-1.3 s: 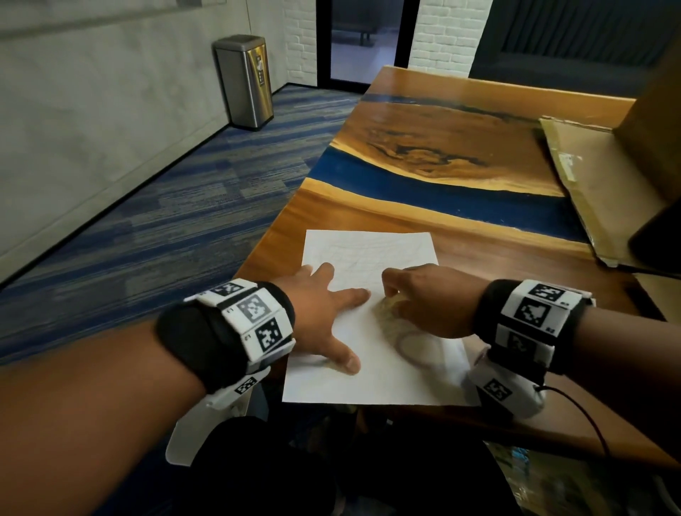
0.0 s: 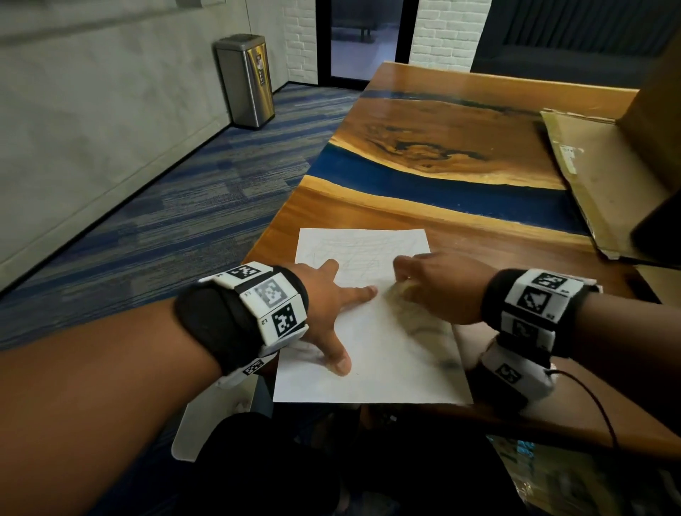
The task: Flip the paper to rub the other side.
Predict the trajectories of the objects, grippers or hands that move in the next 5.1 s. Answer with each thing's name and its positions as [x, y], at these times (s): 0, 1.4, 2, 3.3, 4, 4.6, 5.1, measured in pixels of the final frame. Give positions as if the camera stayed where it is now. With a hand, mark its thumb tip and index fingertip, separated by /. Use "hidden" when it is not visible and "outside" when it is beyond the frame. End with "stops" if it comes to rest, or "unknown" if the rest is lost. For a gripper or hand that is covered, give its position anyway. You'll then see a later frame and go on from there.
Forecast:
white paper sheet: [367, 311] [342, 314] stops
small white eraser: [404, 288] [396, 303] [392, 296] [383, 321] [392, 332] [407, 301] [400, 274]
left hand: [353, 373]/[375, 284] [374, 359]/[371, 282] [365, 370]/[367, 289] [350, 379]/[378, 291] [348, 381]/[382, 291] [378, 375]/[387, 288] [377, 377]/[381, 284]
right hand: [402, 292]/[397, 285] [396, 311]/[388, 299] [393, 303]/[382, 291] [383, 329]/[372, 313] [399, 335]/[382, 324] [412, 307]/[398, 296] [397, 284]/[399, 284]

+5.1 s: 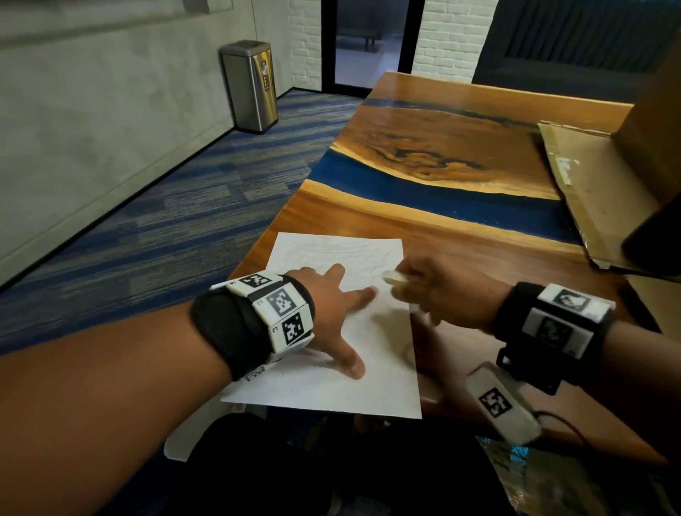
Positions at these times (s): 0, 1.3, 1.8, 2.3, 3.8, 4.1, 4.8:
white paper sheet: [336, 320] [318, 353] [316, 357] [318, 355] [324, 361] stops
small white eraser: [395, 278] [400, 301] [386, 324] [378, 326] [367, 330] [364, 327] [375, 296]
left hand: [369, 377]/[376, 288] [356, 376]/[381, 290] [357, 377]/[376, 287] [356, 378]/[375, 288] [343, 374]/[360, 285] stops
right hand: [392, 287]/[394, 288] [401, 309]/[390, 294] [387, 326]/[376, 316] [381, 330]/[367, 314] [373, 330]/[360, 319] [369, 328]/[356, 316] [376, 302]/[369, 290]

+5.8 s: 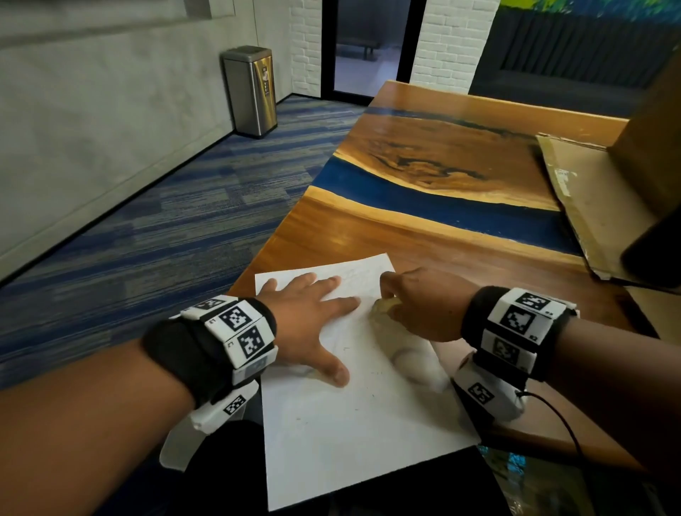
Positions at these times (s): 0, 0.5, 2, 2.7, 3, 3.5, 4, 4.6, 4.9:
white paper sheet: [348, 360] [355, 358] [355, 359] [356, 359] [373, 351] [375, 343] [380, 343] stops
small white eraser: [387, 304] [369, 339] [367, 317] [369, 359] [409, 316] [374, 338] [365, 315] [344, 307] [339, 307]
left hand: [347, 379]/[356, 296] [352, 380]/[366, 296] [351, 381]/[359, 291] [353, 382]/[360, 290] [342, 370]/[347, 291] [345, 370]/[346, 296] [340, 376]/[338, 287] [339, 377]/[340, 287] [341, 378]/[340, 281]
right hand: [390, 307]/[386, 300] [377, 342]/[364, 331] [374, 322]/[360, 307] [375, 361]/[364, 351] [409, 322]/[403, 313] [379, 342]/[374, 331] [369, 319]/[362, 306] [349, 310]/[340, 291] [340, 311]/[336, 288]

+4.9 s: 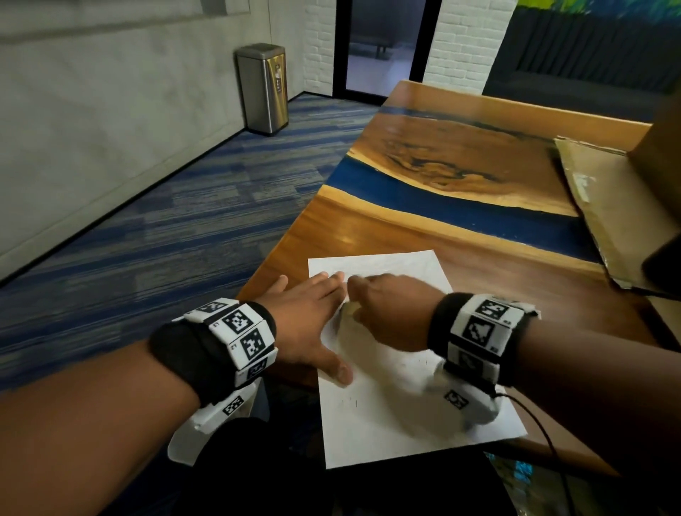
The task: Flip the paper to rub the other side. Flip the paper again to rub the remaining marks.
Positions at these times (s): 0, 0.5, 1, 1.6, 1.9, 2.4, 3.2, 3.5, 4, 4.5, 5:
white paper sheet: [395, 350] [394, 348] [394, 349] [394, 350] [393, 350] [395, 350] [394, 349] [391, 354] [397, 373] [395, 389] [395, 384]
small white eraser: [352, 309] [366, 306] [354, 346] [364, 335] [375, 328] [390, 321] [407, 291] [379, 316] [421, 308] [380, 307] [346, 293]
left hand: [354, 380]/[353, 282] [351, 378]/[352, 285] [350, 379]/[356, 286] [347, 380]/[365, 294] [347, 380]/[367, 294] [349, 380]/[370, 295] [346, 382]/[365, 293] [342, 388]/[349, 288] [354, 375]/[356, 302] [343, 374]/[337, 293] [335, 370]/[326, 283]
right hand: [354, 312]/[349, 288] [368, 310]/[366, 296] [360, 349]/[350, 334] [372, 338]/[356, 322] [381, 333]/[369, 318] [397, 327]/[389, 317] [416, 292]/[411, 290] [383, 316]/[366, 314] [420, 308]/[409, 307] [386, 309]/[383, 311] [346, 295]/[343, 282]

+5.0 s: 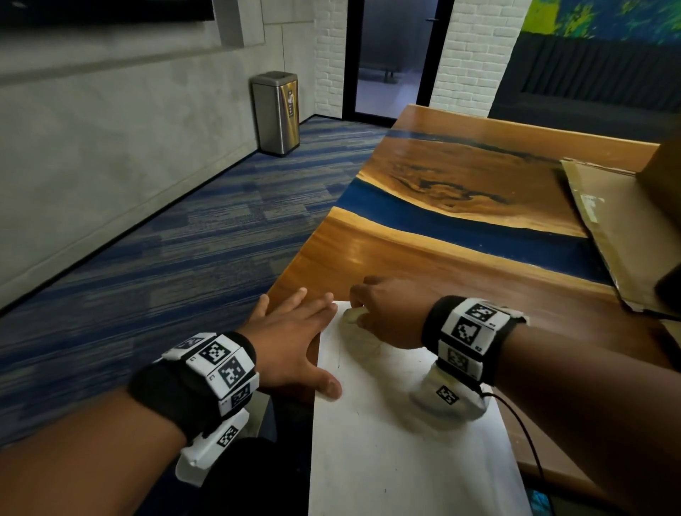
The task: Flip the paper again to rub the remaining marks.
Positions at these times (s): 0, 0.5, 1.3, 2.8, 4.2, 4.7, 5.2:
small white eraser: [355, 314] [334, 342] [346, 313] [364, 310] [367, 321] [367, 337] [354, 347]
left hand: [344, 391]/[336, 303] [343, 393]/[342, 302] [341, 395]/[337, 301] [350, 385]/[342, 306] [349, 393]/[350, 311] [348, 392]/[354, 312] [348, 394]/[356, 313]
right hand: [356, 316]/[352, 303] [337, 342]/[334, 330] [346, 317]/[343, 304] [366, 310]/[363, 299] [372, 320]/[362, 309] [368, 335]/[359, 326] [358, 349]/[344, 334]

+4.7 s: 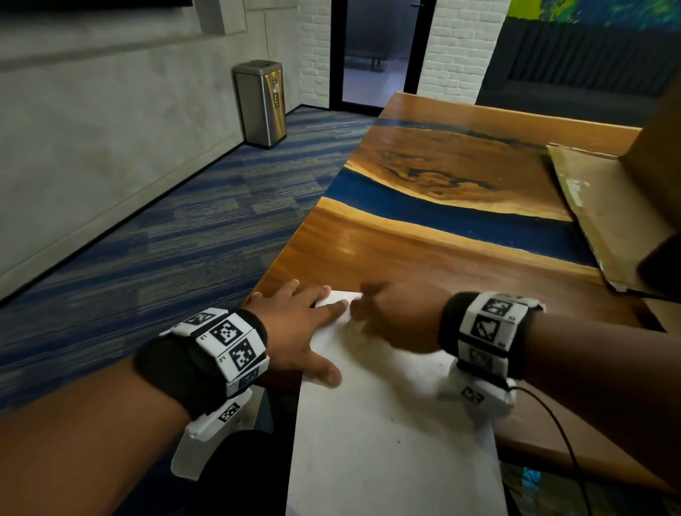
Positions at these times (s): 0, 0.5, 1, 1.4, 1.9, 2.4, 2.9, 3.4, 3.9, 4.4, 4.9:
small white eraser: [359, 326] [345, 336] [376, 311] [354, 343] [370, 329] [370, 331] [362, 349] [389, 320] [365, 346] [390, 319] [376, 353]
left hand: [341, 381]/[345, 301] [341, 383]/[347, 302] [340, 385]/[353, 304] [340, 385]/[351, 310] [348, 382]/[354, 307] [347, 383]/[358, 305] [347, 384]/[355, 307] [349, 383]/[362, 304] [358, 383]/[360, 320] [353, 382]/[372, 314] [350, 384]/[371, 317]
right hand: [359, 324]/[350, 315] [349, 337]/[335, 324] [381, 309]/[367, 296] [363, 344]/[345, 331] [380, 330]/[367, 313] [382, 328]/[366, 318] [374, 353]/[359, 340] [394, 319]/[382, 308] [371, 344]/[364, 334] [394, 321]/[384, 310] [386, 355]/[369, 347]

